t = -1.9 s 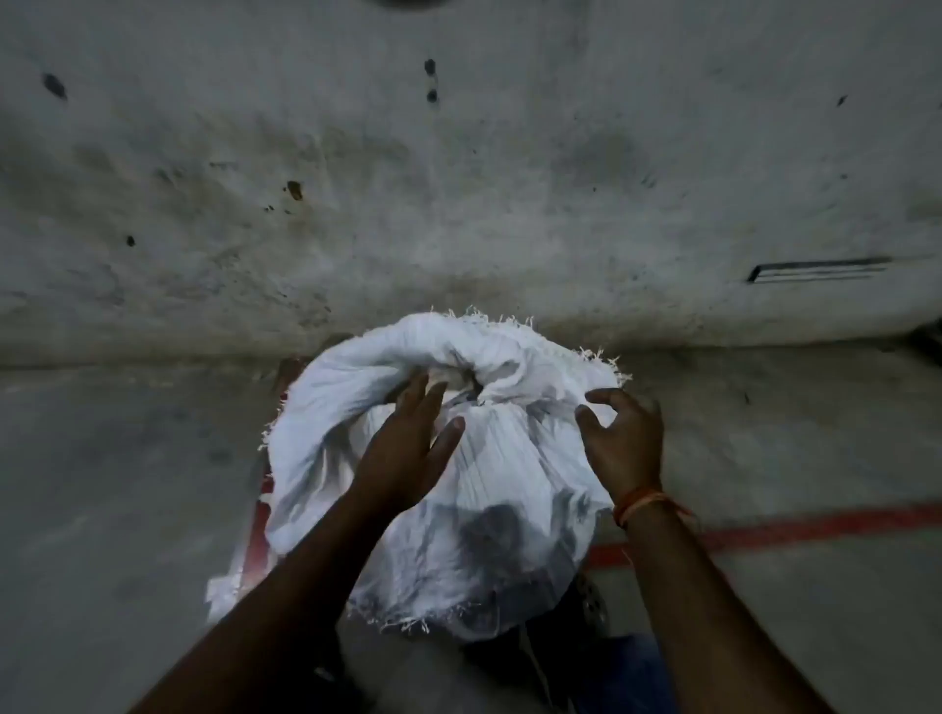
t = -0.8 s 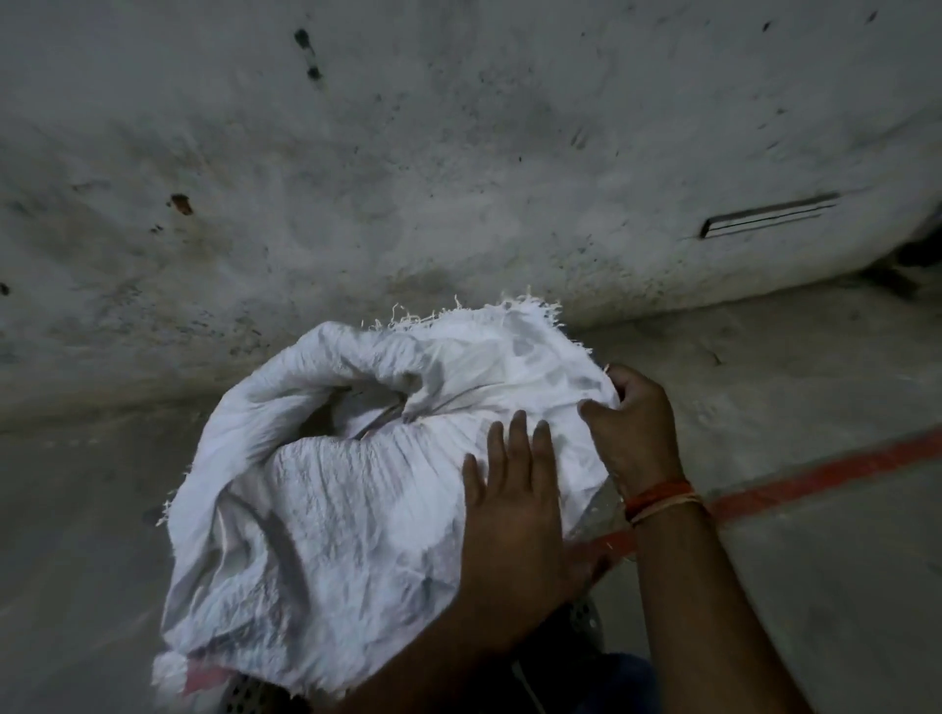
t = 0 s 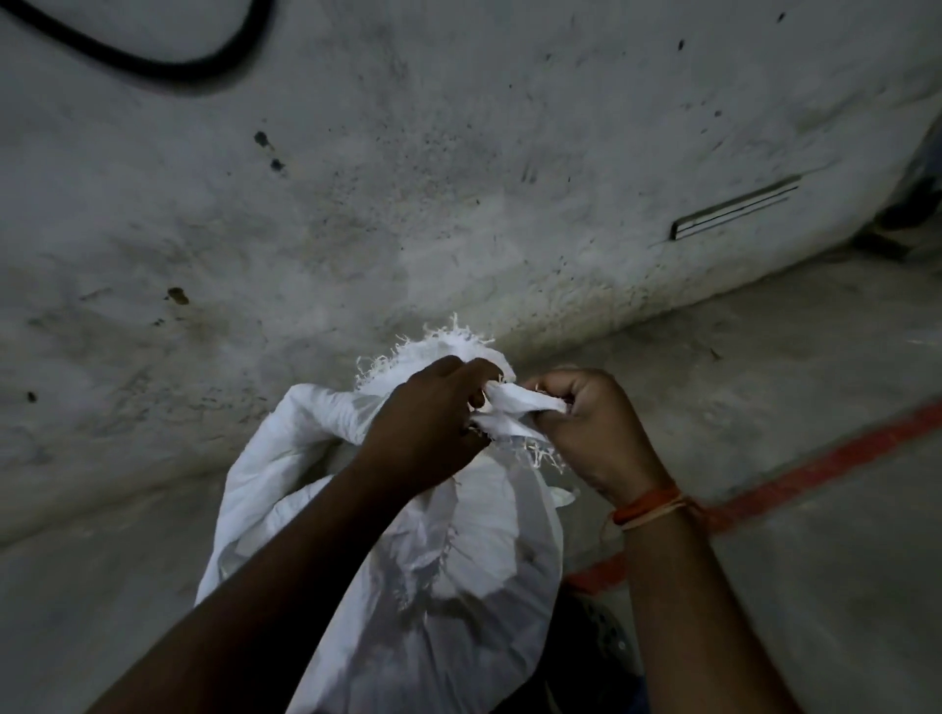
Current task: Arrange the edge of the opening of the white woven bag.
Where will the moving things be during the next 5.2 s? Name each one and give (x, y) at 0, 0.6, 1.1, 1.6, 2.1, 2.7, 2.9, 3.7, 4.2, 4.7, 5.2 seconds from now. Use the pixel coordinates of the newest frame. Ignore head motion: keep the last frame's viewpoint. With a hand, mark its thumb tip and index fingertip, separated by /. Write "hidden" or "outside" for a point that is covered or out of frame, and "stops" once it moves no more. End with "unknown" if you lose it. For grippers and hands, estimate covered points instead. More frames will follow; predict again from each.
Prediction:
white woven bag: (419, 537) (385, 537) (261, 530) (207, 606) (197, 625) (172, 682) (156, 692) (186, 673) (164, 686) (182, 672) (213, 631)
left hand: (485, 431)/(500, 374) (452, 333)/(454, 298) (379, 164)/(366, 145) (262, 301)/(244, 223) (227, 324)/(209, 253) (189, 225)/(191, 290) (179, 219)/(143, 195) (186, 424)/(199, 389) (138, 313)/(30, 386) (195, 274)/(209, 271) (196, 392)/(194, 361)
right hand: (528, 411)/(505, 393) (531, 324)/(516, 289) (375, 247)/(379, 185) (356, 181)/(334, 140) (381, 197)/(331, 171) (180, 376)/(226, 248) (211, 297)/(227, 262) (324, 271)/(307, 221) (338, 280)/(326, 242) (177, 342)/(174, 274) (311, 312)/(287, 277)

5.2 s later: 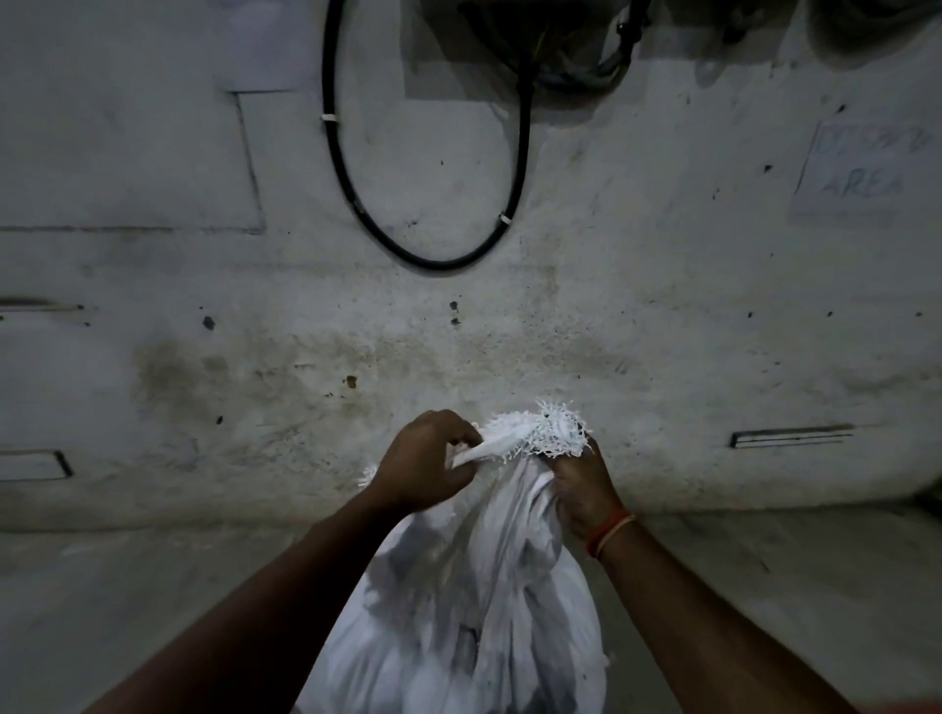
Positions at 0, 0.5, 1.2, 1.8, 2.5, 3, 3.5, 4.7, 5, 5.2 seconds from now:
white woven bag: (471, 581) (464, 581) (460, 584) (462, 590) (471, 567) (455, 531) (454, 535) (453, 556) (464, 550) (461, 534)
left hand: (479, 462)/(478, 447) (460, 428)/(494, 424) (429, 472)/(450, 447) (427, 489)/(456, 462) (479, 407)/(436, 418) (483, 414)/(502, 410) (424, 448)/(453, 429) (461, 467)/(476, 434) (475, 471)/(484, 462) (455, 417)/(461, 416)
right hand: (533, 439)/(528, 419) (481, 460)/(492, 420) (514, 451)/(515, 428) (536, 461)/(536, 443) (510, 446)/(506, 423) (490, 416)/(491, 400) (505, 437)/(507, 415) (507, 473)/(509, 456) (528, 470)/(522, 453) (505, 466)/(521, 439)

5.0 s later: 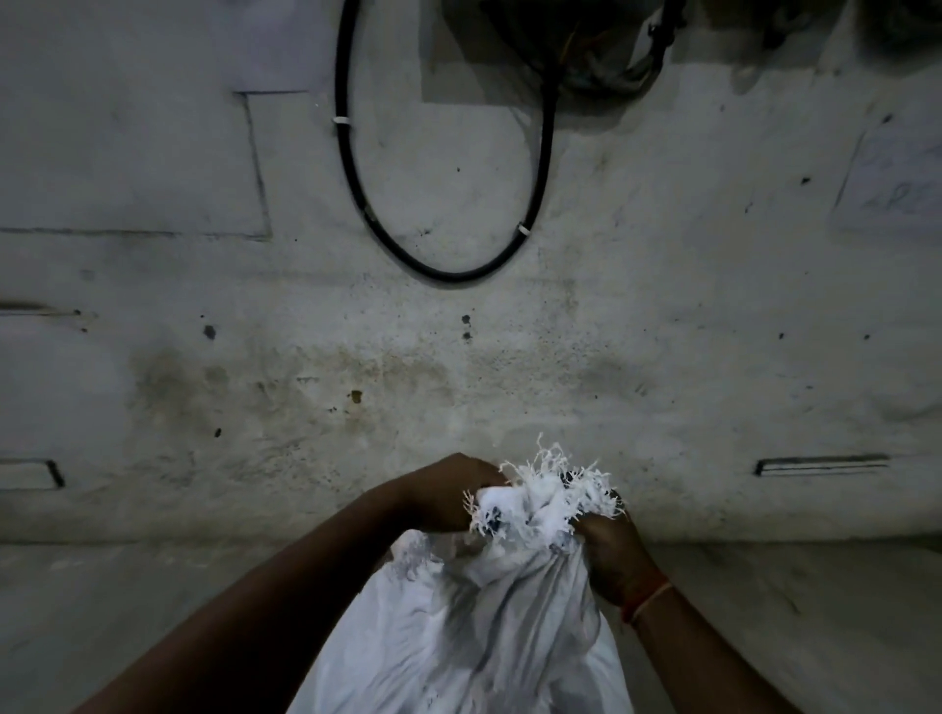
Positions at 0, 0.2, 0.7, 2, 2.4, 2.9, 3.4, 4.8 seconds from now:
white woven bag: (478, 611) (475, 592) (469, 581) (474, 588) (472, 591) (471, 592) (466, 591) (459, 590)
left hand: (493, 516)/(502, 504) (470, 452)/(476, 450) (513, 440)/(509, 438) (435, 506)/(441, 499) (442, 516)/(441, 523) (414, 484)/(408, 487) (395, 509)/(383, 498) (496, 495)/(487, 460)
right hand: (553, 517)/(546, 496) (529, 516)/(545, 479) (490, 474)/(500, 446) (534, 479)/(540, 459) (533, 486)/(538, 463) (532, 487)/(535, 467) (525, 497)/(536, 469) (438, 437)/(452, 423)

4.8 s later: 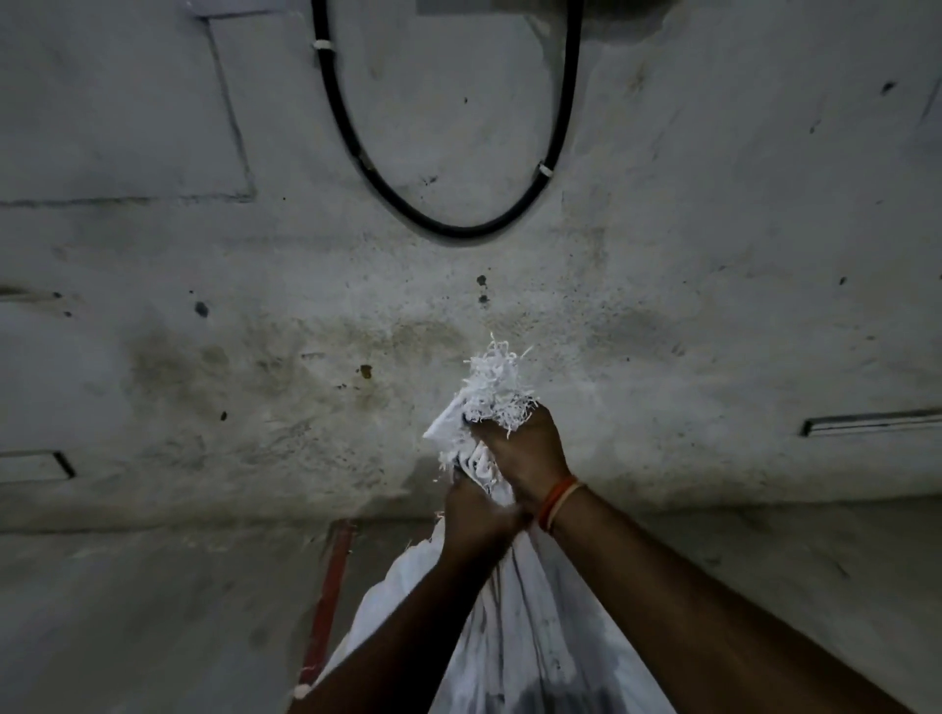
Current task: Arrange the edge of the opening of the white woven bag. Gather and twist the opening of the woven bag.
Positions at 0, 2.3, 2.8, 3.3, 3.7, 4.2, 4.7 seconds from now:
white woven bag: (500, 604) hidden hidden (506, 707) (513, 682) (524, 659) (525, 667)

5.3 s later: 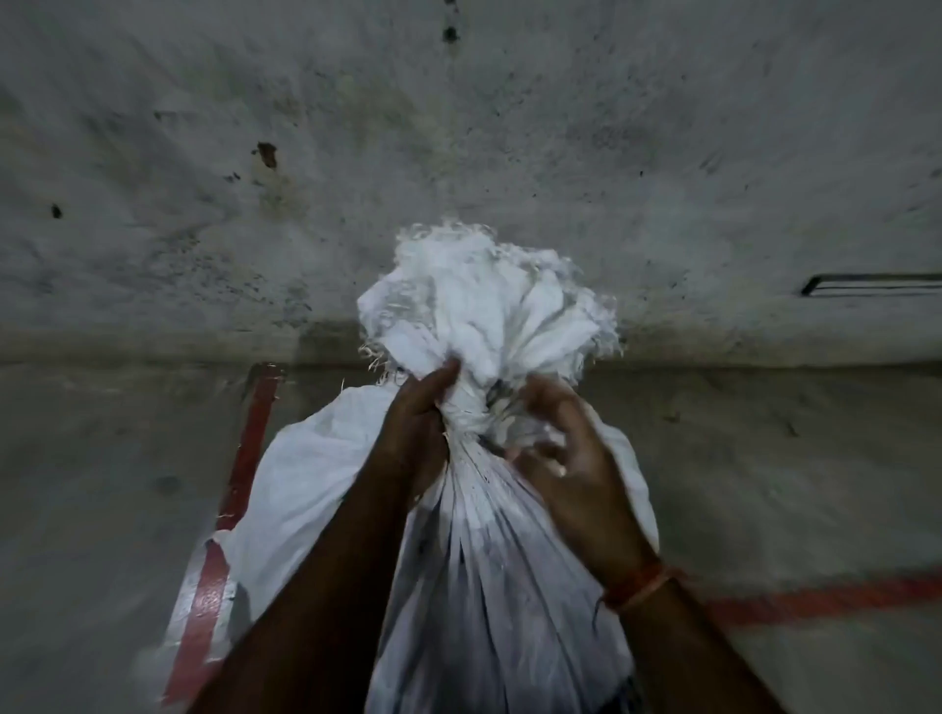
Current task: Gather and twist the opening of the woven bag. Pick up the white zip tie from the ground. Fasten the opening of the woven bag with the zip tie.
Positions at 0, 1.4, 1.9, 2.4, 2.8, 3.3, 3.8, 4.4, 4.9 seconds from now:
white woven bag: (464, 508) (440, 501) (417, 517) stops
white zip tie: (721, 668) (721, 668) (721, 668) (721, 668) (721, 668) (772, 689) (782, 675) (898, 567) (818, 425)
left hand: (467, 368)/(480, 361) (470, 406)/(411, 393) (680, 493)/(675, 465) (786, 607)/(786, 588) (714, 659)/(714, 648) (717, 673)/(702, 660) (712, 691)/(701, 679) (815, 663)/(805, 651) (691, 605)/(694, 580)
right hand: (505, 447)/(522, 378) (492, 465)/(523, 413) (682, 472)/(684, 444) (804, 627)/(794, 610) outside outside outside (829, 630)/(840, 616) (750, 497)/(757, 502)

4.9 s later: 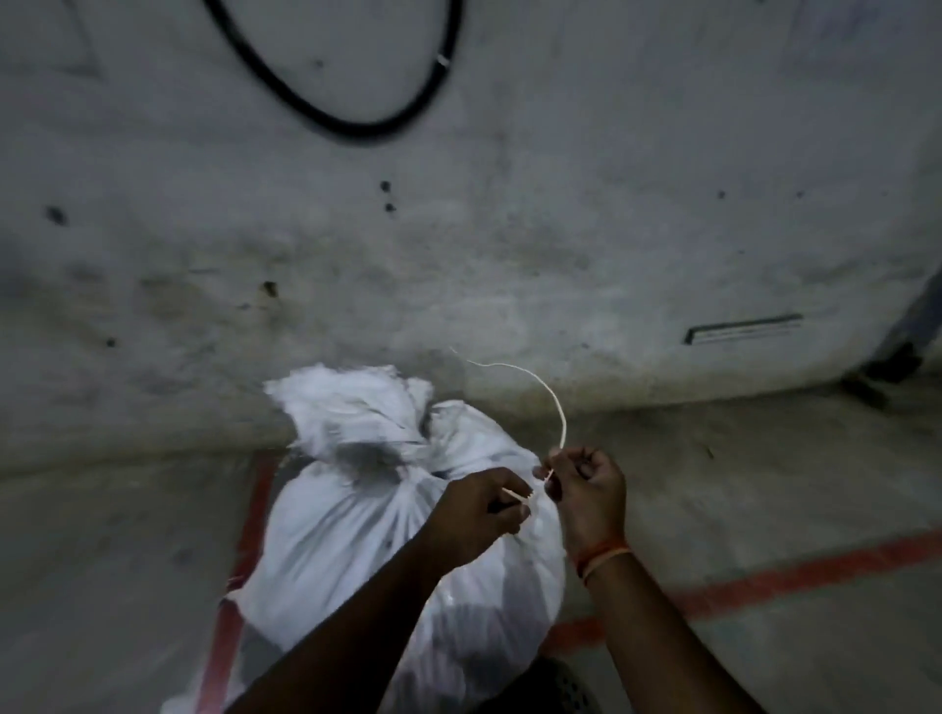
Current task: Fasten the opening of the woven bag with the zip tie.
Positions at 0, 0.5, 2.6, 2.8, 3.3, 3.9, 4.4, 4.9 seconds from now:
white woven bag: (405, 537) (411, 525) (418, 521) (421, 537) (421, 540) (420, 534) (422, 539) (421, 543)
white zip tie: (558, 406) (508, 396) (433, 481) (435, 487) (438, 481) (430, 482) stops
left hand: (525, 514)/(528, 502) (433, 419)/(414, 445) (408, 467)/(391, 486) (372, 516)/(381, 489) (367, 496)/(369, 502) (397, 494)/(398, 504) (378, 515)/(382, 513) (389, 500)/(394, 501)
right hand: (552, 454)/(558, 457) (503, 437)/(510, 434) (415, 497)/(424, 480) (425, 502)/(433, 473) (436, 499)/(438, 469) (425, 502)/(425, 480) stops

